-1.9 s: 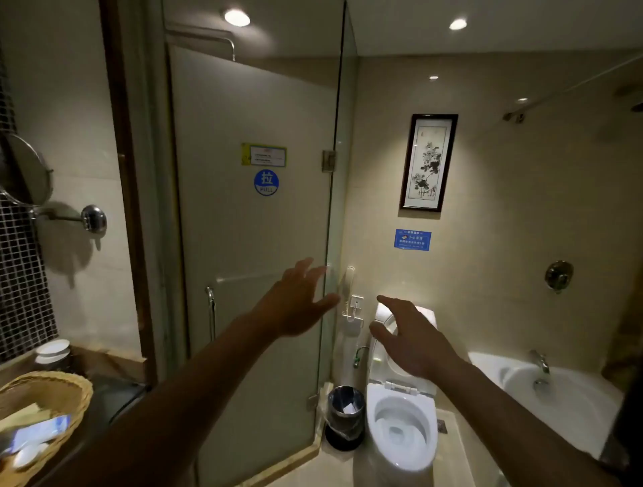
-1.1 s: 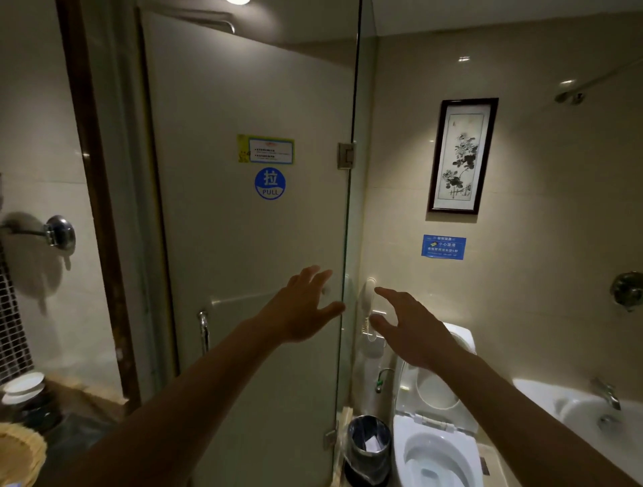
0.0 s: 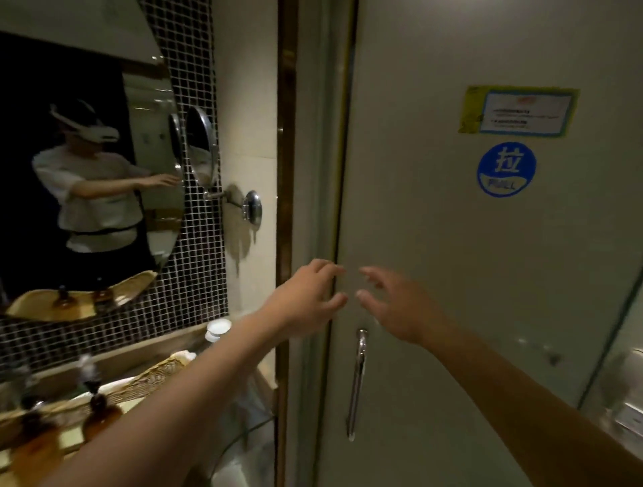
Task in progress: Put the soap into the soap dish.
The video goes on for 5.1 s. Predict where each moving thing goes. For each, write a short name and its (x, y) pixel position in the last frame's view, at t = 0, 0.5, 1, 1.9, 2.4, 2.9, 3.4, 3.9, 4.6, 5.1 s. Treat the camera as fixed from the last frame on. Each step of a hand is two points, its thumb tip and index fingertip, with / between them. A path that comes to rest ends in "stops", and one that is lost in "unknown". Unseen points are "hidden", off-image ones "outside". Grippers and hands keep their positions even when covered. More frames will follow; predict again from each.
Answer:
long beige toiletry box: hidden (146, 408) (146, 408) (146, 408) (146, 408) (122, 418) (120, 397) (44, 371) outside outside
left hand: (349, 292)/(346, 262) (215, 291)/(206, 267) (107, 312)/(101, 290) (107, 351)/(111, 337) (108, 368)/(120, 359) (103, 395)/(118, 387) (100, 392)/(109, 381) (30, 367)/(33, 357) outside outside
right hand: (357, 294)/(360, 269) (217, 295)/(214, 276) (121, 316)/(119, 298) (119, 364)/(113, 357) (134, 385)/(132, 377) (125, 405)/(129, 399) (110, 388)/(117, 381) (47, 365)/(48, 354) outside outside

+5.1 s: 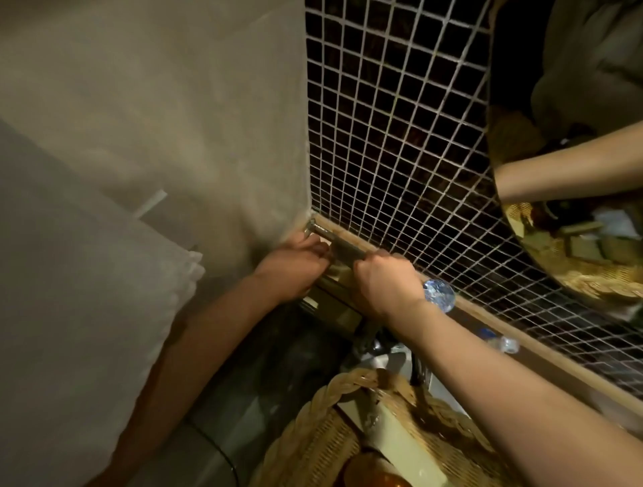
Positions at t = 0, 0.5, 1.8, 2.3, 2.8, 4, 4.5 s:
long beige toiletry box: (340, 273) (335, 272) hidden (326, 284) stops
long beige toiletry box: (397, 445) (397, 445) (397, 445) (397, 445) (419, 462) (453, 424) (439, 361)
left hand: (314, 281)/(331, 258) (308, 276)/(320, 258) (327, 299)/(330, 284) (426, 400)/(417, 366) (445, 465)/(456, 432) (439, 464)/(446, 417) (431, 390)/(455, 352)
right hand: (358, 271)/(359, 273) (346, 287)/(345, 272) (344, 304)/(338, 281) (422, 413)/(433, 376) outside/(467, 446) outside/(489, 440) (438, 407)/(446, 339)

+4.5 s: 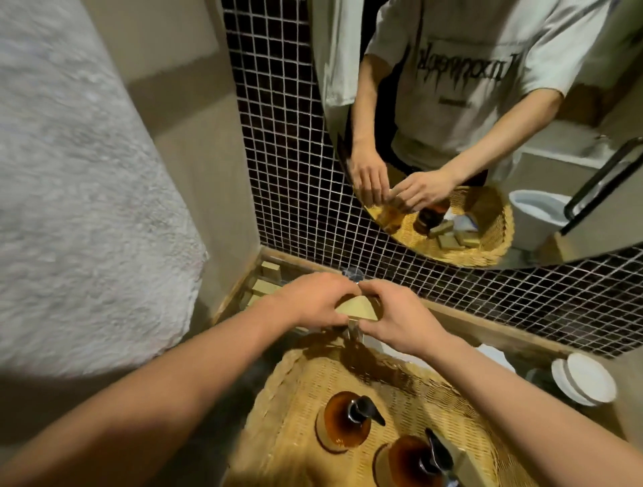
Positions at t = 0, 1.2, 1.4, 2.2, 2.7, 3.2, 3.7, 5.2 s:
long beige toiletry box: (357, 308) (283, 306) (284, 305) (284, 308) (289, 314) stops
left hand: (351, 319)/(362, 296) (278, 312)/(289, 294) (279, 309)/(291, 293) (277, 309)/(281, 302) (309, 300)/(312, 279) (408, 346)/(406, 302) (549, 460)/(539, 402) (446, 435)/(458, 417)
right hand: (354, 322)/(353, 288) (291, 305)/(292, 296) (294, 304)/(296, 300) (298, 315)/(295, 306) (313, 310)/(314, 278) (422, 355)/(438, 325) (563, 482)/(566, 429) (475, 470)/(472, 452)

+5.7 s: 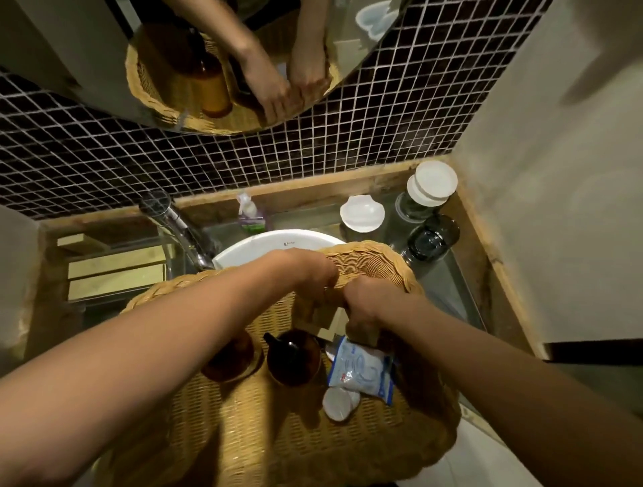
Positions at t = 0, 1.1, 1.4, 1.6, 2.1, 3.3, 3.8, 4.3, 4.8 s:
small beige box: (321, 312) (305, 319) (299, 313) (310, 288) (278, 239) (71, 233) (49, 227) (45, 232) (46, 225)
small beige box: (360, 327) (322, 333) (312, 343) (321, 298) (305, 263) (122, 231) (87, 223) (82, 229) (101, 221)
left hand: (325, 301)/(330, 287) (307, 311)/(313, 299) (309, 308)/(313, 297) (304, 298)/(307, 287) (269, 254)/(262, 241) (72, 242)/(70, 223) (39, 224)/(52, 220) (39, 236)/(48, 219) (44, 239)/(44, 211)
right hand: (349, 328)/(351, 311) (317, 343)/(316, 320) (305, 350)/(306, 322) (315, 309)/(319, 288) (289, 255)/(302, 233) (103, 199)/(104, 215) (64, 190)/(73, 205) (59, 195)/(63, 218) (94, 210)/(97, 199)

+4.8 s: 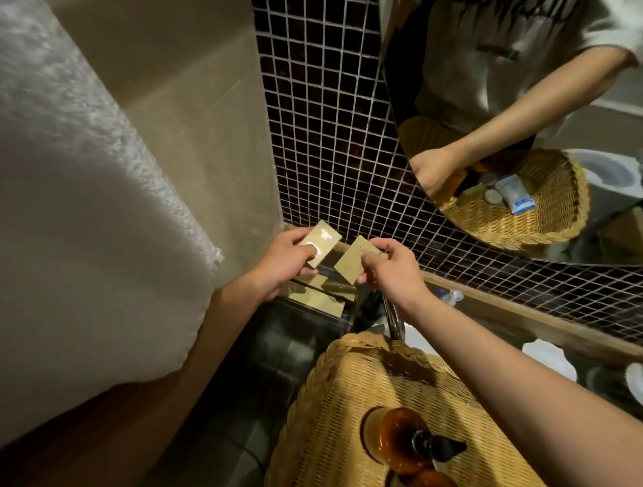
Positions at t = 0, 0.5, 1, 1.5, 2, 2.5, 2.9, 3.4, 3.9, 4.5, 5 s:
small beige box: (318, 243) (320, 261) (319, 243) (318, 248) hidden hidden hidden hidden hidden (327, 282) (327, 282)
small beige box: (356, 260) (346, 261) (340, 244) (332, 250) hidden hidden hidden hidden hidden (347, 284) (347, 284)
left hand: (314, 253)/(322, 232) (325, 250)/(330, 237) (317, 232)/(326, 227) (315, 242)/(323, 236) (313, 250)/(321, 245) (317, 253)/(322, 246) (319, 246)/(322, 238) (317, 260)/(319, 245) (352, 265)/(350, 248) (523, 359)/(505, 307) (523, 406)/(510, 357)
right hand: (365, 254)/(365, 245) (355, 245)/(352, 236) (345, 240)/(343, 232) (339, 254)/(339, 241) (334, 252)/(330, 248) (337, 249)/(332, 252) (332, 252)/(330, 256) (328, 257)/(324, 254) (358, 273)/(360, 245) (534, 380)/(538, 331) (496, 456)/(490, 395)

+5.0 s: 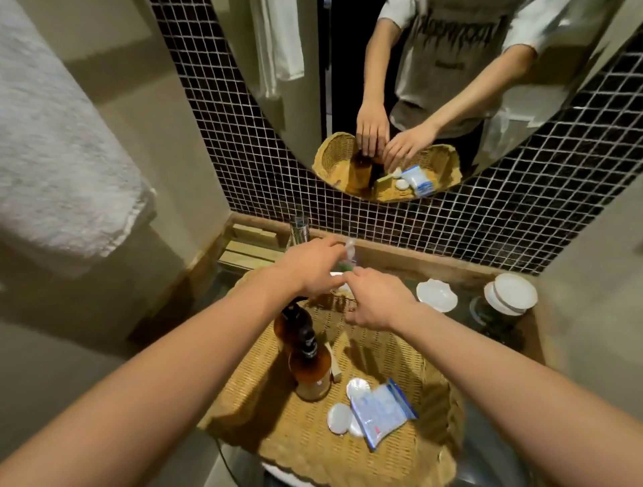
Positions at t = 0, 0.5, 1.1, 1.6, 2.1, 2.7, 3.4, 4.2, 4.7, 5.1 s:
small beige soap box: (333, 362) (333, 362) (334, 372) (319, 306) (271, 229) (238, 202) (234, 204) (246, 222) hidden hidden
left hand: (350, 274)/(349, 250) (287, 268)/(292, 263) (274, 335)/(281, 304) (273, 301)/(275, 275) (278, 228)/(284, 214) (246, 213)/(250, 198) (237, 214)/(242, 210) (235, 221)/(239, 218) (255, 234)/(262, 225) (259, 237)/(262, 227)
right hand: (343, 315)/(342, 281) (331, 349)/(318, 304) (339, 387)/(324, 345) (325, 328)/(310, 281) (280, 258)/(275, 210) (254, 214)/(252, 203) (250, 216)/(248, 206) (271, 232)/(265, 228) stops

